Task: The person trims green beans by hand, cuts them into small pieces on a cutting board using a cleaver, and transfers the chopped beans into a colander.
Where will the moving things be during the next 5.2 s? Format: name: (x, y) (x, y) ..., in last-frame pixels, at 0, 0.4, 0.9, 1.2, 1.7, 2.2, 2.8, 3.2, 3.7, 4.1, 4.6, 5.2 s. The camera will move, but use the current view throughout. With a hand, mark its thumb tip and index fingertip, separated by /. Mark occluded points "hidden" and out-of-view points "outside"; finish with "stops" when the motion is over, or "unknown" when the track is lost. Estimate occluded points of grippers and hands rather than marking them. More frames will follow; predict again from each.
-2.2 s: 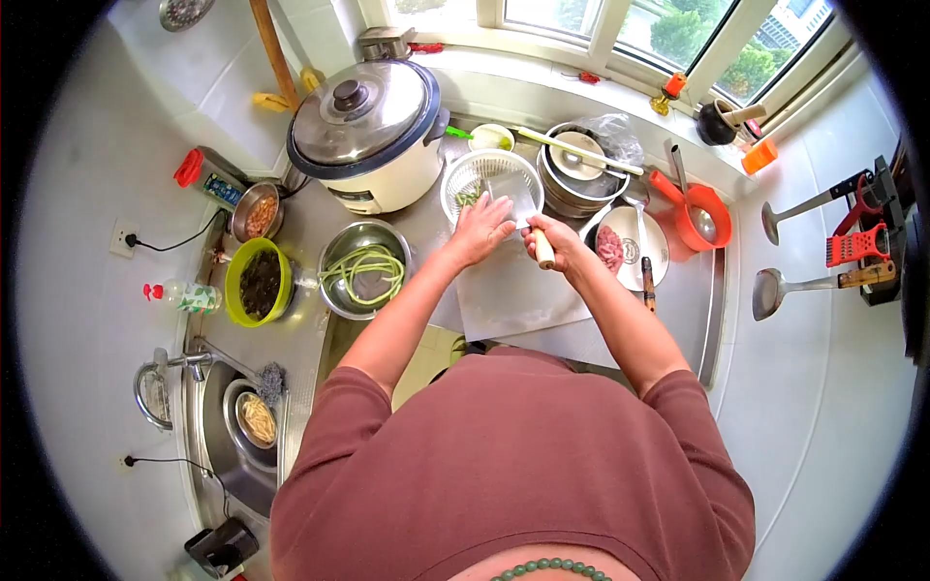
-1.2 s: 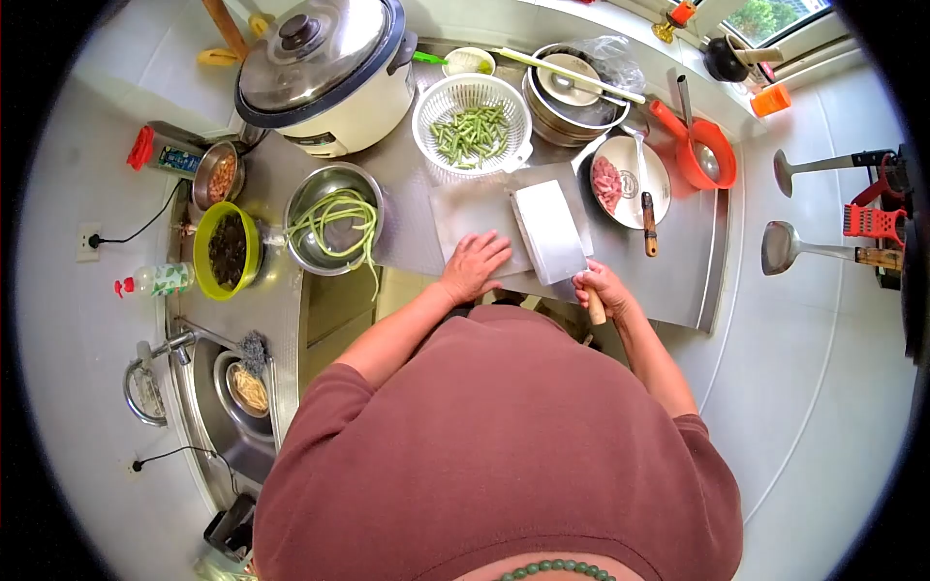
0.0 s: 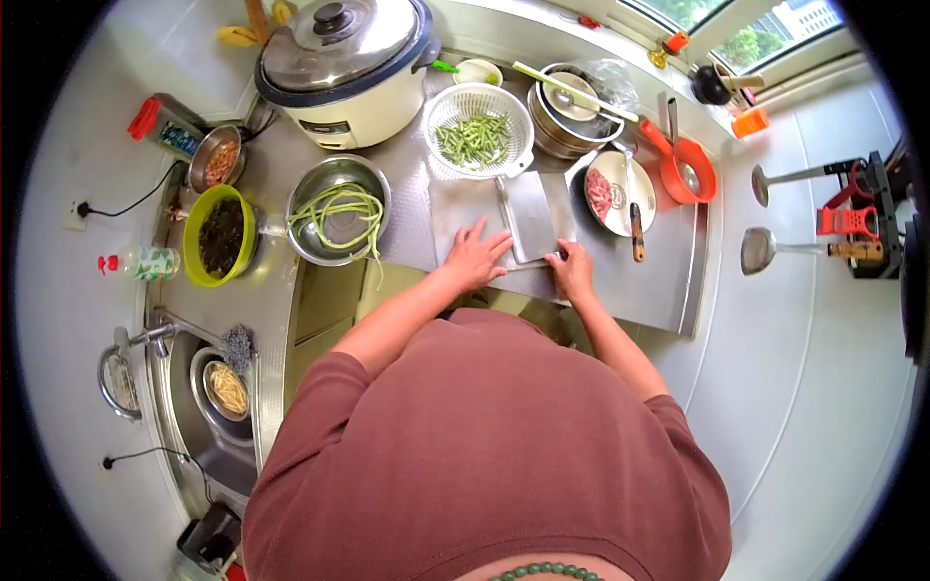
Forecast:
bunch of long green beans: (343, 212) (343, 212) (343, 212) (343, 212) (343, 212) (315, 214) (319, 219) (323, 212) (318, 208) (308, 203) (339, 198) (322, 199)
left hand: (503, 273)/(511, 240) (506, 269)/(511, 237) (488, 265)/(488, 230) (409, 259)/(404, 221) (339, 261)/(332, 231) (331, 240)/(332, 220) (325, 237)/(329, 222) (316, 234)/(318, 219) (279, 181)/(275, 163) (265, 182)/(271, 177) (287, 199)/(294, 193) (271, 199)/(279, 192)
right hand: (548, 258)/(558, 243) (544, 255)/(550, 234) (490, 247)/(485, 225) (403, 239)/(396, 218) (337, 243)/(325, 230) (311, 210)/(304, 209) (305, 216)/(300, 211) (296, 191)/(300, 186) (265, 176)/(265, 167) (296, 205)/(295, 204) (333, 233)/(319, 234) (313, 242)/(308, 238)

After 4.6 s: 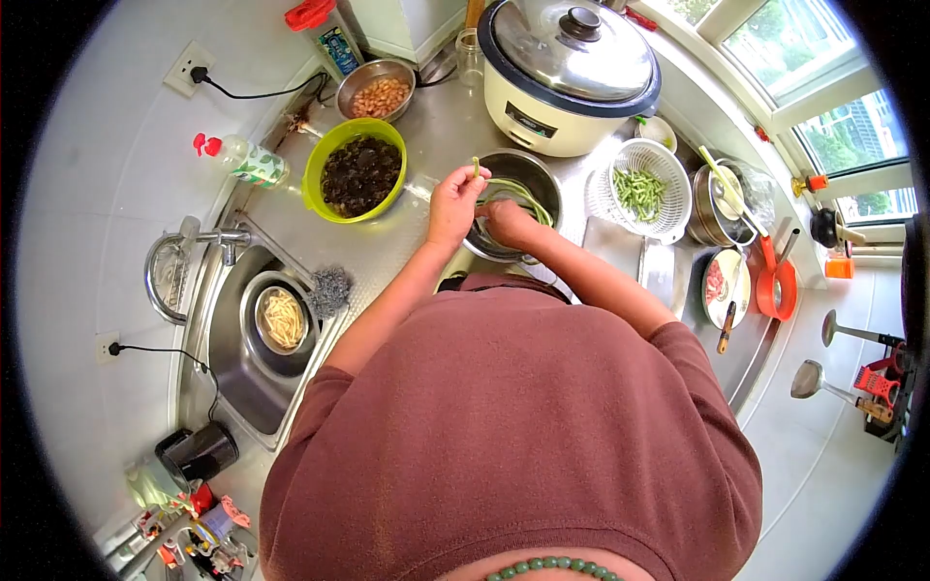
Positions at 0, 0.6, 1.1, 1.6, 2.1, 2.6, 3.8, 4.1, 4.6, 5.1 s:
bunch of long green beans: (509, 193) (500, 189) (490, 174) (490, 181) (488, 171) (482, 144) (479, 178) (472, 188) (502, 183) (517, 182)
left hand: (479, 178)/(487, 175) (460, 168)/(469, 165) (479, 167)/(487, 159) (478, 157)/(491, 146) (463, 119)/(483, 125) (441, 70)/(470, 80) (459, 128)/(477, 140) (460, 125)/(477, 137) (489, 136)/(500, 137) (510, 148)/(525, 147)
right hand: (491, 225)/(473, 218) (483, 229)/(478, 223) (497, 189)/(495, 170) (479, 161)/(482, 140) (540, 150)/(532, 147) (544, 171)/(537, 168) (494, 188)/(494, 187) (519, 170)/(517, 171) (544, 164)/(549, 153) (532, 167)/(535, 149)

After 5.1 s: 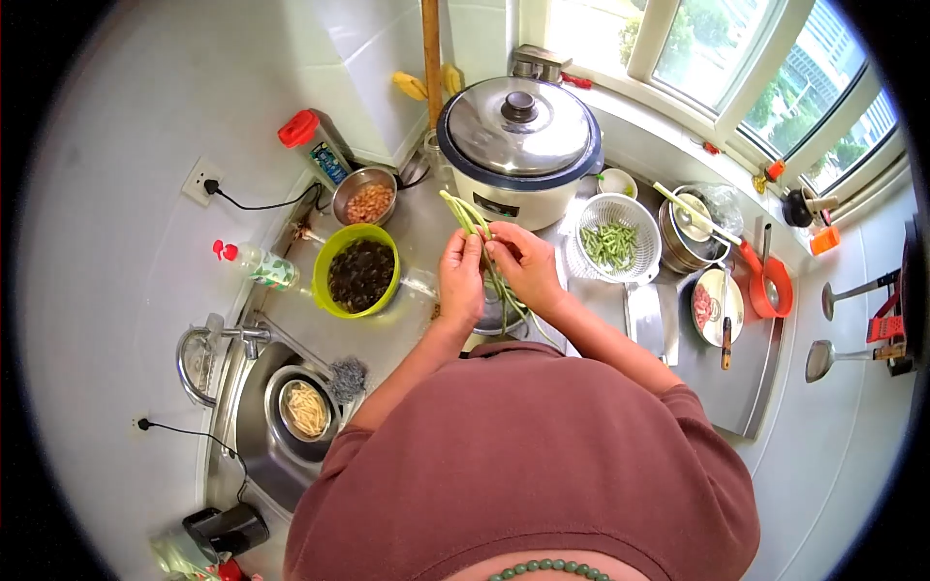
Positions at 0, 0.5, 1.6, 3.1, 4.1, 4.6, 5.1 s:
cleaver with wooden handle: (645, 321) (645, 321) (645, 321) (645, 321) (681, 329) (679, 331) (676, 336)
bunch of long green beans: (488, 261) (463, 232) (557, 328) (578, 306) (578, 306) (573, 305) (570, 303)
left hand: (471, 235)/(483, 231) (461, 238)/(475, 231) (607, 366)/(608, 365) (643, 327)/(639, 323) stops
right hand: (491, 247)/(491, 231) (480, 251)/(475, 227) (561, 343)/(568, 322) (653, 358)/(666, 342) (685, 363)/(690, 350) (679, 367)/(683, 346) (678, 375)/(681, 354)

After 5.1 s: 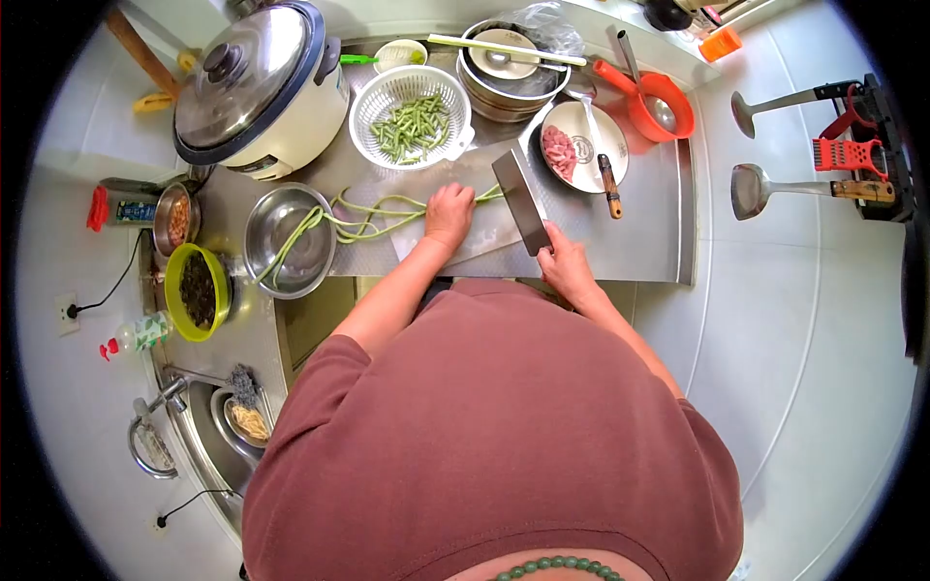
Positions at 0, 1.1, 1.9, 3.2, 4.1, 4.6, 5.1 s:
cleaver with wooden handle: (522, 205) (506, 200) (511, 206) (503, 215) (519, 208) (514, 217) (505, 221)
left hand: (472, 203)/(468, 201) (461, 209)/(461, 209) (462, 208)/(460, 210) (459, 208)/(460, 208) (474, 209)/(474, 207) (459, 222)/(461, 207) (448, 220)/(449, 215)
right hand: (545, 249)/(540, 223) (531, 249)/(528, 227) (537, 252)/(532, 227) (532, 261)/(526, 242) (544, 250)/(540, 231) (543, 262)/(537, 242) (535, 263)/(527, 244)

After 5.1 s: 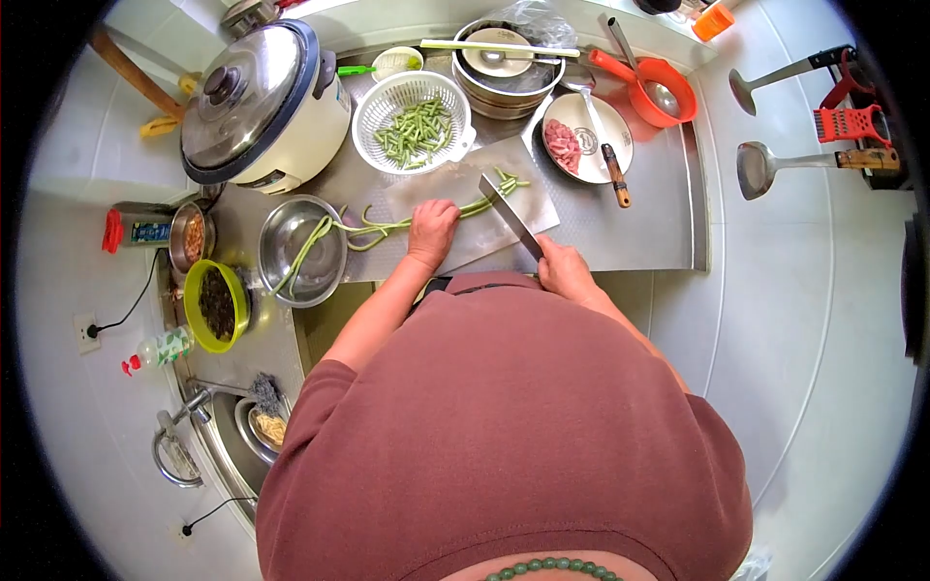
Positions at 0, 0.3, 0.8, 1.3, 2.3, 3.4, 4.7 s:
cleaver with wooden handle: (511, 218) (507, 216) (496, 206) (503, 209) (502, 220) (492, 213) (504, 221)

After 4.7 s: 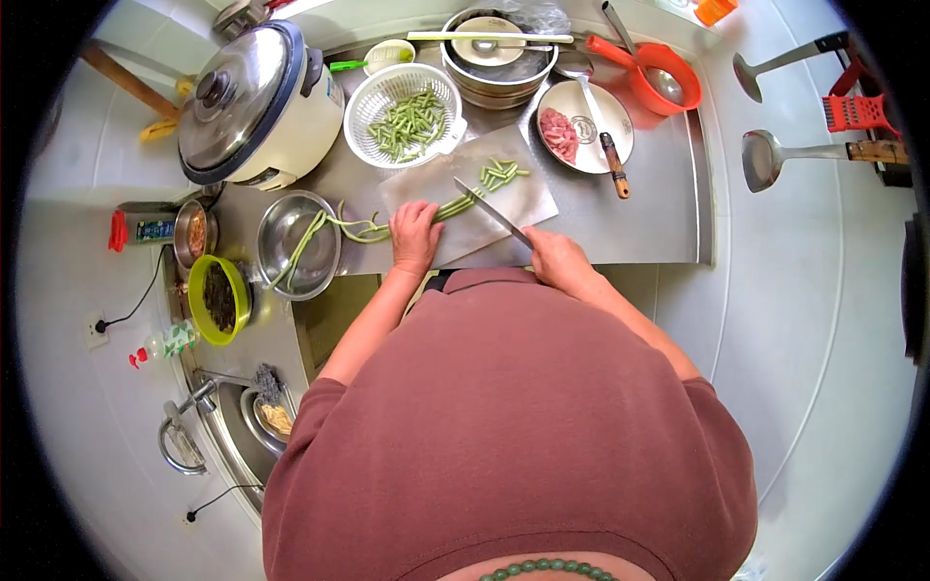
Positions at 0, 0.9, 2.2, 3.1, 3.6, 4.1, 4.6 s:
right hand: (537, 250)/(526, 233) (528, 249)/(523, 238) (538, 231)/(529, 219) (543, 246)/(531, 230) (539, 245)/(527, 229) (533, 237)/(525, 229) (531, 237)/(524, 228)

